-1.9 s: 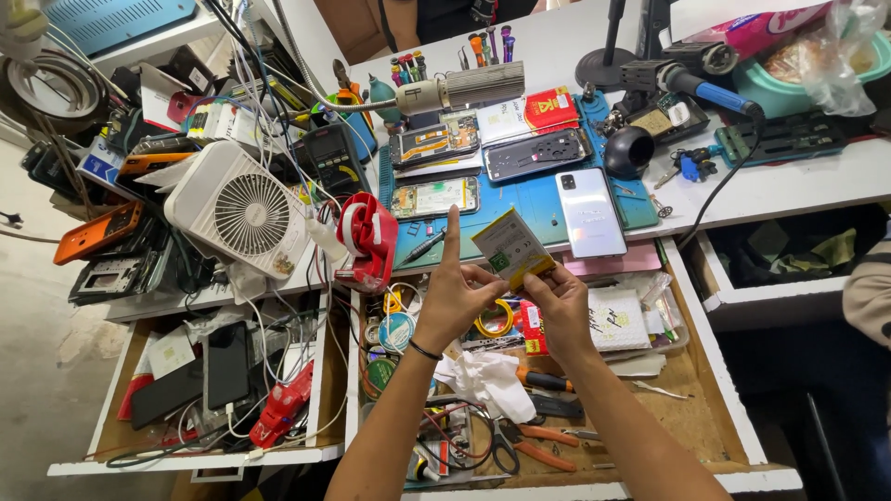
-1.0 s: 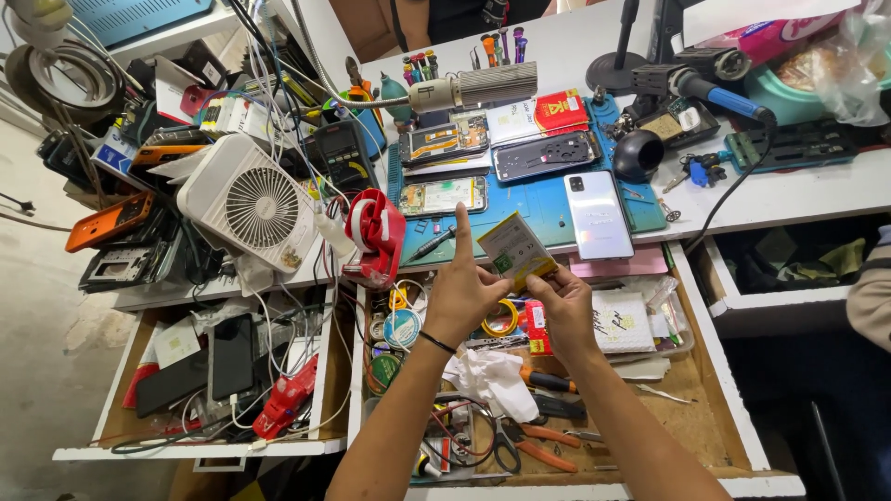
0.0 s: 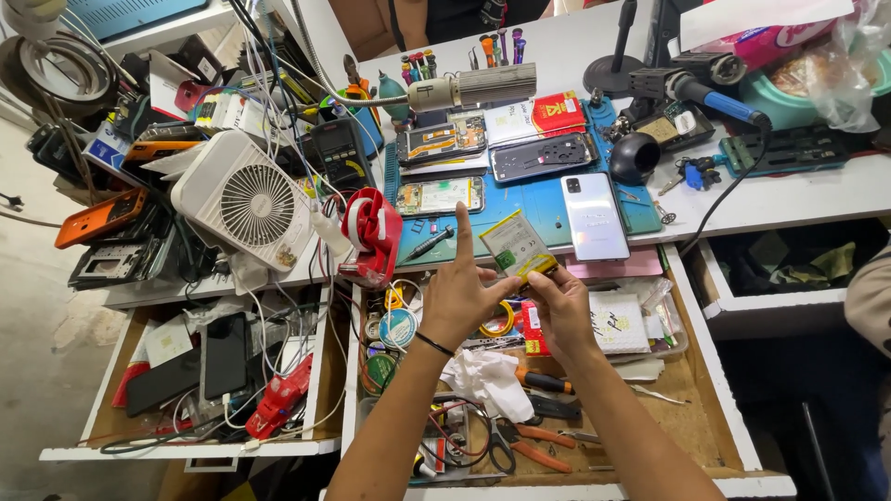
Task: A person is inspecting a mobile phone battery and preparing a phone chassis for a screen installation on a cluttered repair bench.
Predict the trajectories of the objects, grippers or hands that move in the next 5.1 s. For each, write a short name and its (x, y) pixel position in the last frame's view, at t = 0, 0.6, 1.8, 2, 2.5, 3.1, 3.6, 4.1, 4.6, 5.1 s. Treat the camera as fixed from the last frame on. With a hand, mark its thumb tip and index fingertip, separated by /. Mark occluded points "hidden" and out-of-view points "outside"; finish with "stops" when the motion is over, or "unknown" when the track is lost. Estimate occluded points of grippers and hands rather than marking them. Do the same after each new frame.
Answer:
silver and yellow phone battery: (518, 246) (527, 243) (511, 251) (498, 264) (469, 308) (464, 309) (466, 307) (467, 258) (512, 284) (504, 294)
left hand: (517, 283)/(454, 205) (493, 291)/(475, 261) (487, 285)/(475, 270) (447, 260)/(438, 257) (455, 285)/(462, 272) (453, 284)/(457, 279) (453, 281)/(458, 276) (443, 276)/(439, 270) (462, 269)/(467, 258) (477, 263)/(482, 259)
right hand: (531, 275)/(530, 258) (537, 269)/(535, 253) (524, 277)/(522, 258) (513, 286)/(509, 267) (486, 321)/(477, 303) (489, 322)/(475, 300) (492, 318)/(479, 292) (520, 287)/(487, 271) (512, 280)/(499, 295) (504, 286)/(492, 301)

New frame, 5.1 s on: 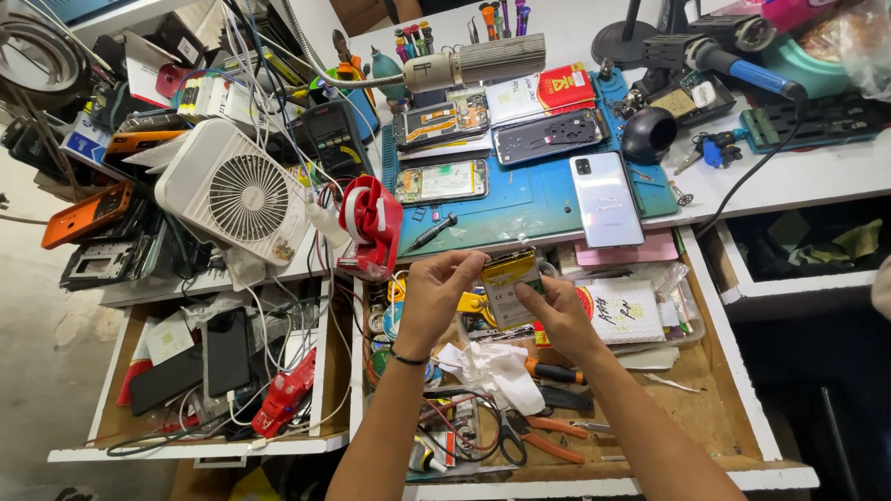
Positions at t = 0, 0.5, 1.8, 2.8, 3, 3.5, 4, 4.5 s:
silver and yellow phone battery: (514, 288) (515, 286) (522, 264) (456, 273) (435, 278) (434, 276) (435, 273) (416, 277)
left hand: (484, 256)/(489, 251) (491, 254)/(494, 249) (505, 298)/(516, 287) (443, 289)/(451, 284) (447, 295)/(450, 286) (445, 297)/(452, 278) (444, 295)/(454, 278) (429, 295)/(438, 280)
right hand: (514, 280)/(501, 296) (514, 282)/(503, 298) (537, 269)/(514, 271) (533, 268)/(531, 312) (527, 276)/(525, 309) (786, 209)/(793, 202) (784, 171)/(781, 129) (793, 139)/(765, 106)

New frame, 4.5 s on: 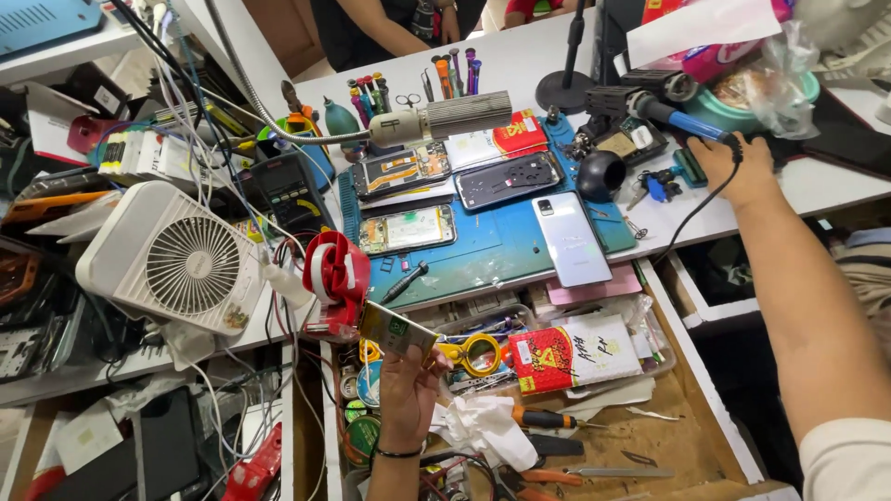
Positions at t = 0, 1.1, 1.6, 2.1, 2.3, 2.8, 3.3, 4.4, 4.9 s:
silver and yellow phone battery: (397, 333) (394, 335) (386, 337) (365, 335) (366, 334) (372, 333) (357, 335) (347, 337) (357, 336)
teal and gray circuit board holder: (724, 157) (845, 178) (698, 231) (457, 289) (449, 283) (470, 273) (484, 266) (484, 266) (475, 270)
small black screwdriver: (404, 283) (404, 283) (404, 283) (404, 283) (404, 283) (404, 283) (404, 283) (372, 295) (372, 296)
left hand: (413, 351)/(420, 333) (410, 355)/(415, 331) (403, 357)/(411, 333) (383, 345)/(389, 335) (385, 344)/(392, 336) (385, 344)/(394, 334) (377, 345)/(384, 331) (366, 346)/(374, 332) (374, 347)/(381, 336)
right hand: (720, 170)/(693, 142) (790, 193)/outside (660, 260)/(707, 178) (483, 301)/(438, 254) (471, 299)/(430, 253) (477, 292)/(441, 244) (423, 271)/(414, 266) (384, 289)/(368, 293) (490, 274)/(477, 236)

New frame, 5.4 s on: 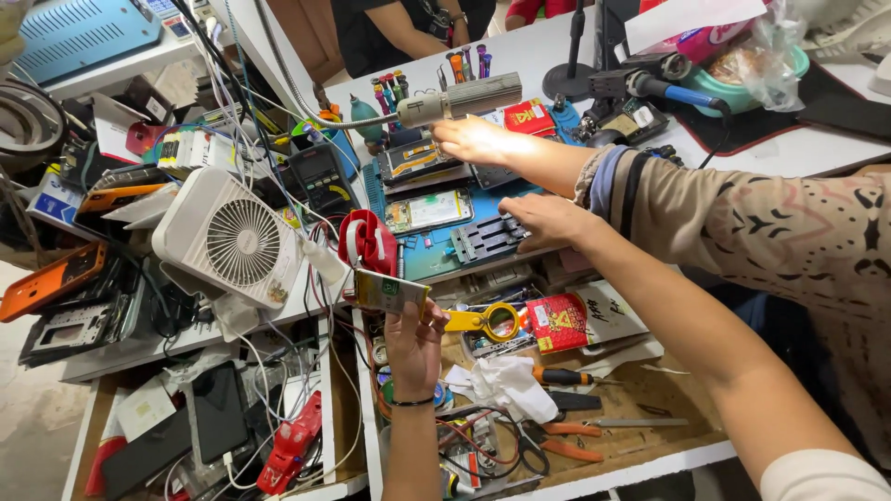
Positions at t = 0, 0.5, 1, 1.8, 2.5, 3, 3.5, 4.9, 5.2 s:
right hand: (523, 254)/(504, 215) (519, 248)/(504, 210) (512, 251)/(516, 252) (499, 257)/(502, 258) (430, 277)/(428, 278) (435, 289)/(424, 287) (505, 253)/(505, 256) (495, 263)/(509, 260) (494, 261)/(510, 261)

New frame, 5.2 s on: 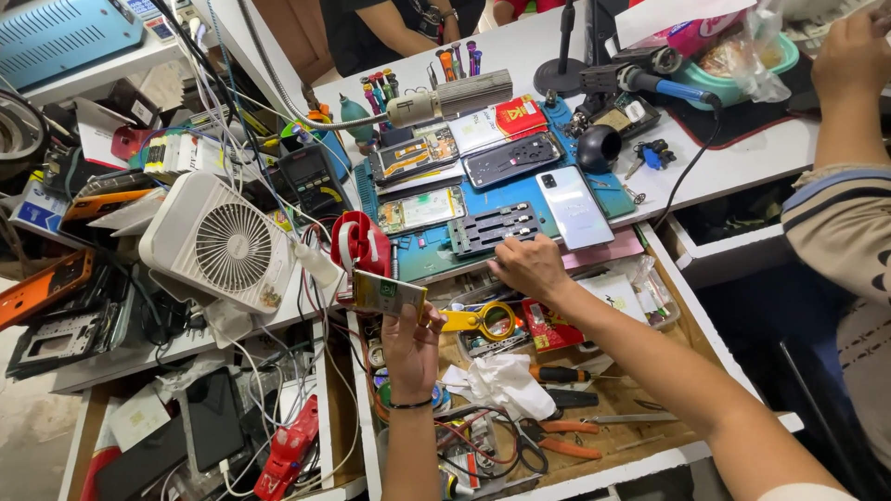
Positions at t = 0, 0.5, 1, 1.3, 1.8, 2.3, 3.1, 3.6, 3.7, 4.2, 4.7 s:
right hand: (490, 262)/(506, 261) (495, 258)/(503, 259) (495, 260)/(494, 258) (494, 260)/(495, 260) (497, 259)/(500, 263) (501, 259)/(498, 259) (505, 251)/(506, 254) (499, 256)/(496, 256) (499, 256)/(493, 256) (506, 246)/(494, 243) (500, 256)/(498, 256)

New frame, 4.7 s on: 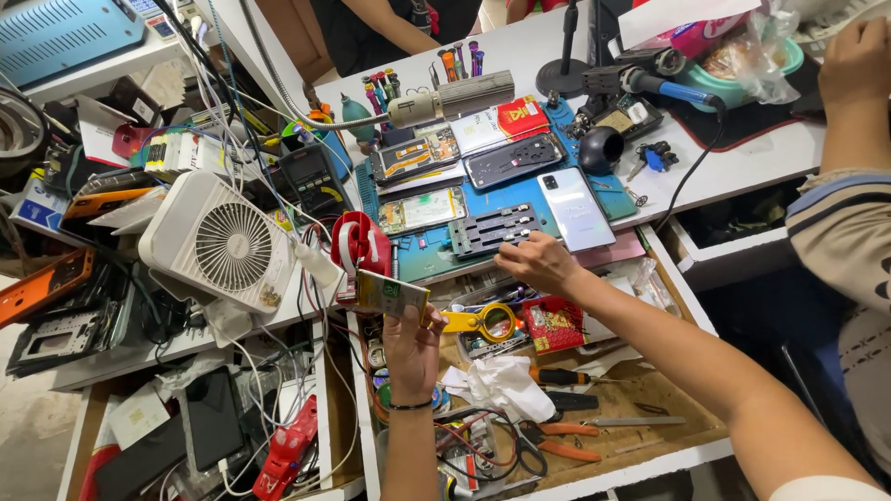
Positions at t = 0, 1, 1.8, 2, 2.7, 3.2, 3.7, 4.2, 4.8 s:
silver and yellow phone battery: (393, 296) (393, 297) (392, 298) (392, 297) (408, 291) (544, 328) (517, 311) stops
left hand: (407, 306)/(413, 300) (408, 307)/(412, 302) (408, 306)/(412, 302) (408, 305)/(412, 301) (421, 303)/(428, 298) (554, 350)/(548, 347) (532, 333)/(529, 329) (517, 325)/(514, 319) (512, 324)/(510, 321)
right hand: (501, 258)/(498, 258) (504, 253)/(493, 250) (501, 257)/(497, 259) (502, 254)/(495, 255) (513, 264)/(510, 268) (583, 306)/(497, 297) (527, 314)/(502, 316) stops

